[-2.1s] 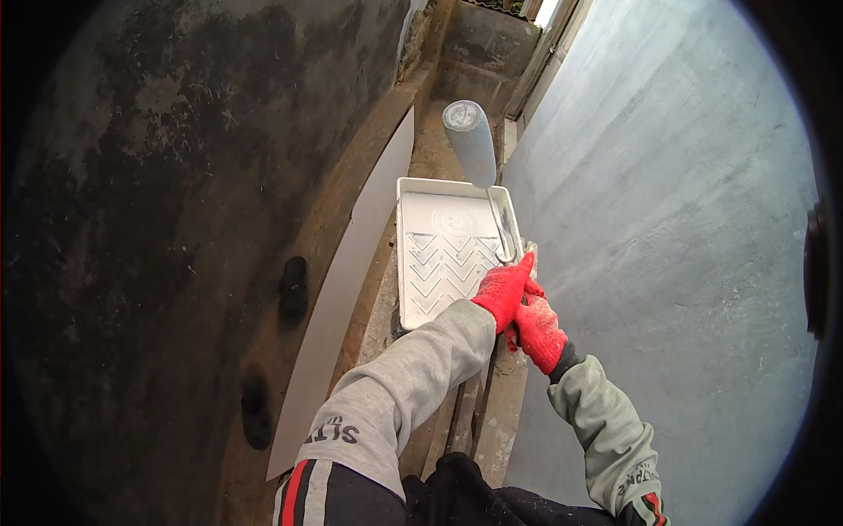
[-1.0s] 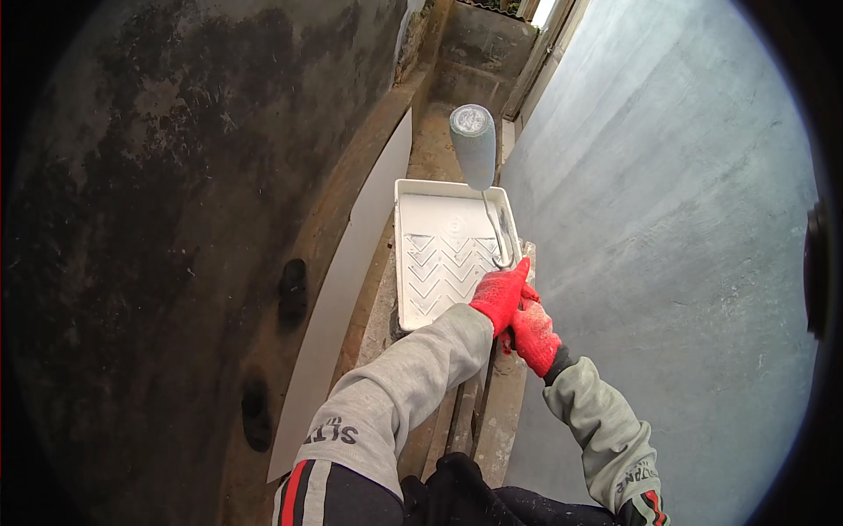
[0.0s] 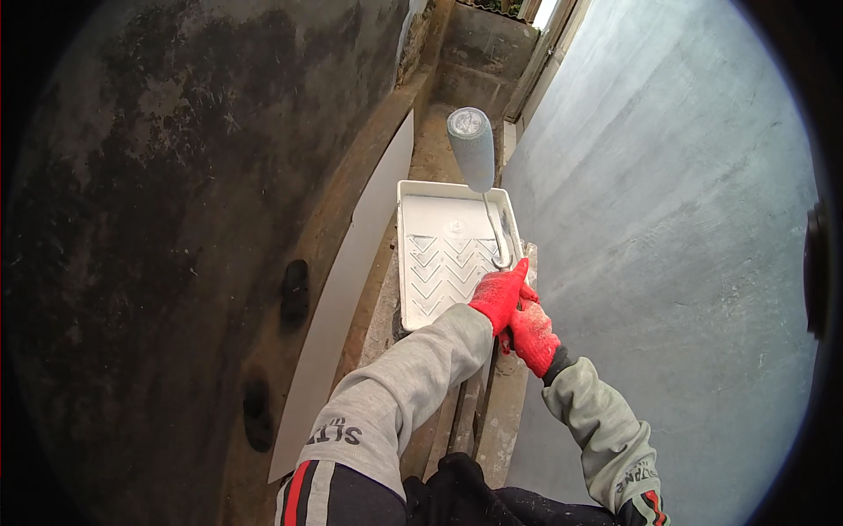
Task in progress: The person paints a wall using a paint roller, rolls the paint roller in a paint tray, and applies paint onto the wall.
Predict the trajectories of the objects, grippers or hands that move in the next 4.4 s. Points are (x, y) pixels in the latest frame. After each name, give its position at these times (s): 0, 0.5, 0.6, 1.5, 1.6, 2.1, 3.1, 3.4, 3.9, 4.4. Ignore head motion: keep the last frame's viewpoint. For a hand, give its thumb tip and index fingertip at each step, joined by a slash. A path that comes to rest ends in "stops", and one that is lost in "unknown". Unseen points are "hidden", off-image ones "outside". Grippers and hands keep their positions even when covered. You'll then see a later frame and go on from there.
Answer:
paint roller with blue-grey sleeve: (473, 154) (481, 157) (482, 158) (479, 172) (479, 172) (476, 173) (464, 169) (464, 169) (449, 171) (451, 170)
right hand: (499, 303)/(500, 300) (501, 306)/(494, 310) (501, 308)/(493, 313) (499, 308)/(490, 319) (499, 308)/(491, 322) (495, 315)/(489, 319) (490, 305)/(490, 305) (490, 309)/(493, 301) (491, 317)/(489, 307) (496, 326)/(495, 334)

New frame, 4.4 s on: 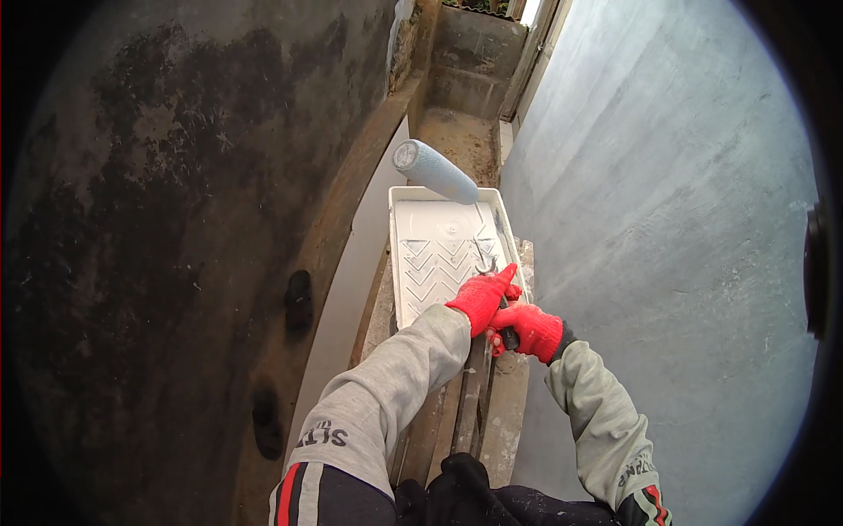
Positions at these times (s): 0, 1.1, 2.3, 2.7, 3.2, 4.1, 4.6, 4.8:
paint roller with blue-grey sleeve: (437, 174) (437, 180) (452, 179) (458, 180) (459, 177) (451, 186) (462, 188) (469, 193)
left hand: (511, 265)/(514, 293) (510, 266)/(509, 298) (514, 276)/(508, 300) (515, 277)/(509, 300) (514, 275)/(512, 298) (513, 279)/(507, 302) (513, 291)/(507, 312) (512, 301)/(503, 322)
right hand: (490, 325)/(490, 333) (484, 318)/(501, 330) (492, 320)/(508, 326) (494, 318)/(510, 323) (493, 315)/(508, 318) (493, 316)/(510, 324) (488, 331)/(505, 341) (482, 339)/(499, 352)

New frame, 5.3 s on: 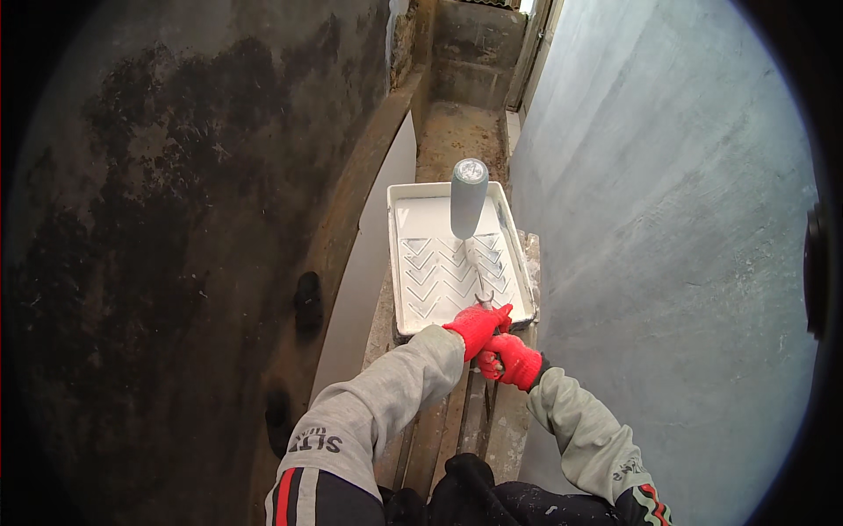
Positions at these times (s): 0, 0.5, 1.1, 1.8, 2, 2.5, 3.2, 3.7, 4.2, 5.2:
paint roller with blue-grey sleeve: (468, 201) (466, 202) (466, 203) (475, 201) (477, 202) (476, 203) (479, 205) (472, 203) (470, 166) (442, 166)
left hand: (510, 307)/(500, 331) (509, 306)/(502, 331) (508, 307)/(501, 334) (508, 301)/(501, 332) (509, 304)/(500, 333) (507, 306)/(499, 335) (508, 307)/(499, 335) (508, 304)/(500, 332) (512, 296)/(501, 303) (495, 324)/(493, 308)
right hand: (480, 344)/(496, 356) (480, 339)/(493, 357) (480, 343)/(492, 354) (481, 342)/(487, 356) (481, 345)/(485, 359) (478, 349)/(484, 363) (480, 350)/(481, 361) (477, 350)/(482, 360) (489, 326)/(496, 335) (490, 323)/(487, 326)

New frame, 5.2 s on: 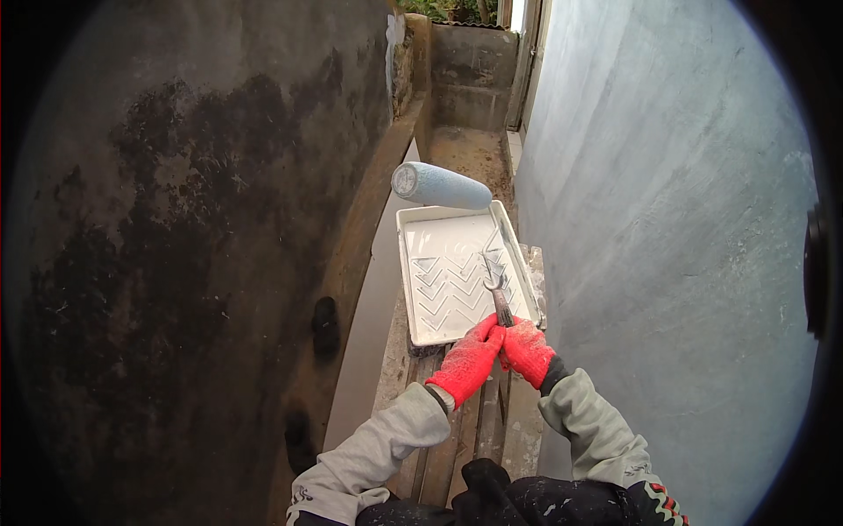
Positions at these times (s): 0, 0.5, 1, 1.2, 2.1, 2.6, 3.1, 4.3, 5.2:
paint roller with blue-grey sleeve: (444, 188) (444, 181) (465, 176) (459, 180) (446, 198) (436, 202) (436, 195) (424, 191) (428, 180)
left hand: (501, 329)/(499, 316) (500, 327)/(502, 317) (507, 318)/(484, 298) (506, 320)/(480, 302) (502, 330)/(483, 312) (499, 330)/(492, 319) (498, 331)/(494, 320) (506, 330)/(499, 315) (508, 329)/(501, 311)

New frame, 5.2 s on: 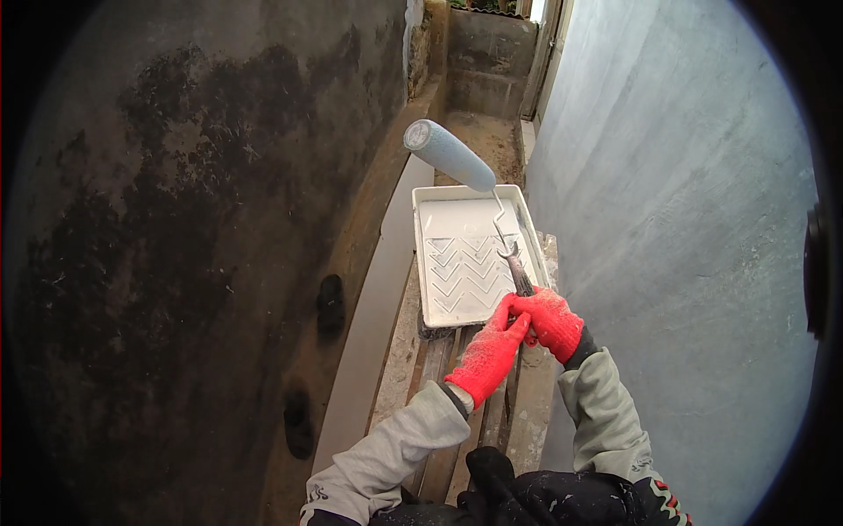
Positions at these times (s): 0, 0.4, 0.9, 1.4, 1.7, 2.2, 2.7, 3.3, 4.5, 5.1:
paint roller with blue-grey sleeve: (452, 156) (453, 157) (456, 152) (460, 150) (462, 149) (457, 163) (503, 176) (482, 183) (505, 206) (515, 267)
left hand: (526, 314)/(519, 295) (526, 316)/(515, 295) (524, 317)/(516, 295) (523, 318)/(511, 295) (524, 318)/(511, 297) (497, 346)/(488, 319) (425, 419)/(436, 391) (424, 418)/(435, 395) (415, 415)/(426, 396) (411, 410)/(423, 391)
right hand: (512, 305)/(514, 314) (512, 307)/(514, 315) (511, 303)/(511, 310) (508, 305)/(508, 308) (507, 305)/(505, 309) (506, 321)/(510, 330) (540, 330)/(542, 345) (517, 333)/(521, 350) (521, 357)/(518, 371) (523, 400)/(528, 398)

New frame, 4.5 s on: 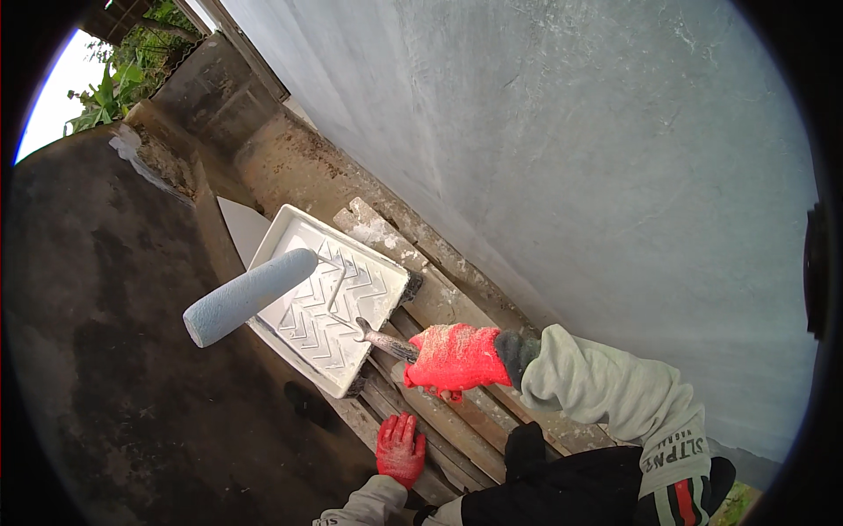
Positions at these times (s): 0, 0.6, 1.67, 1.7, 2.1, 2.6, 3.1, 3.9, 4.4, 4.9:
paint roller with blue-grey sleeve: (253, 296) (311, 332) (605, 373) (620, 375) (680, 422) (651, 428) (626, 414) (612, 402) (610, 398) (656, 418)
left hand: (422, 437)/(412, 419) (416, 436)/(406, 417) (399, 418)/(389, 399) (401, 416)/(391, 397) (522, 353)/(527, 328) (697, 402)/(701, 402) (690, 451)/(690, 446) (679, 453)/(676, 450) (679, 456)/(674, 451) (686, 470)/(679, 466)
right hand: (403, 380)/(420, 382) (450, 397)/(460, 379) (630, 442)/(632, 431) (641, 448)/(644, 439) (672, 488)/(665, 497) (630, 476)/(633, 467) (611, 429)/(610, 427) (597, 411)/(594, 409) (594, 410)/(592, 408) (633, 448)/(625, 451)

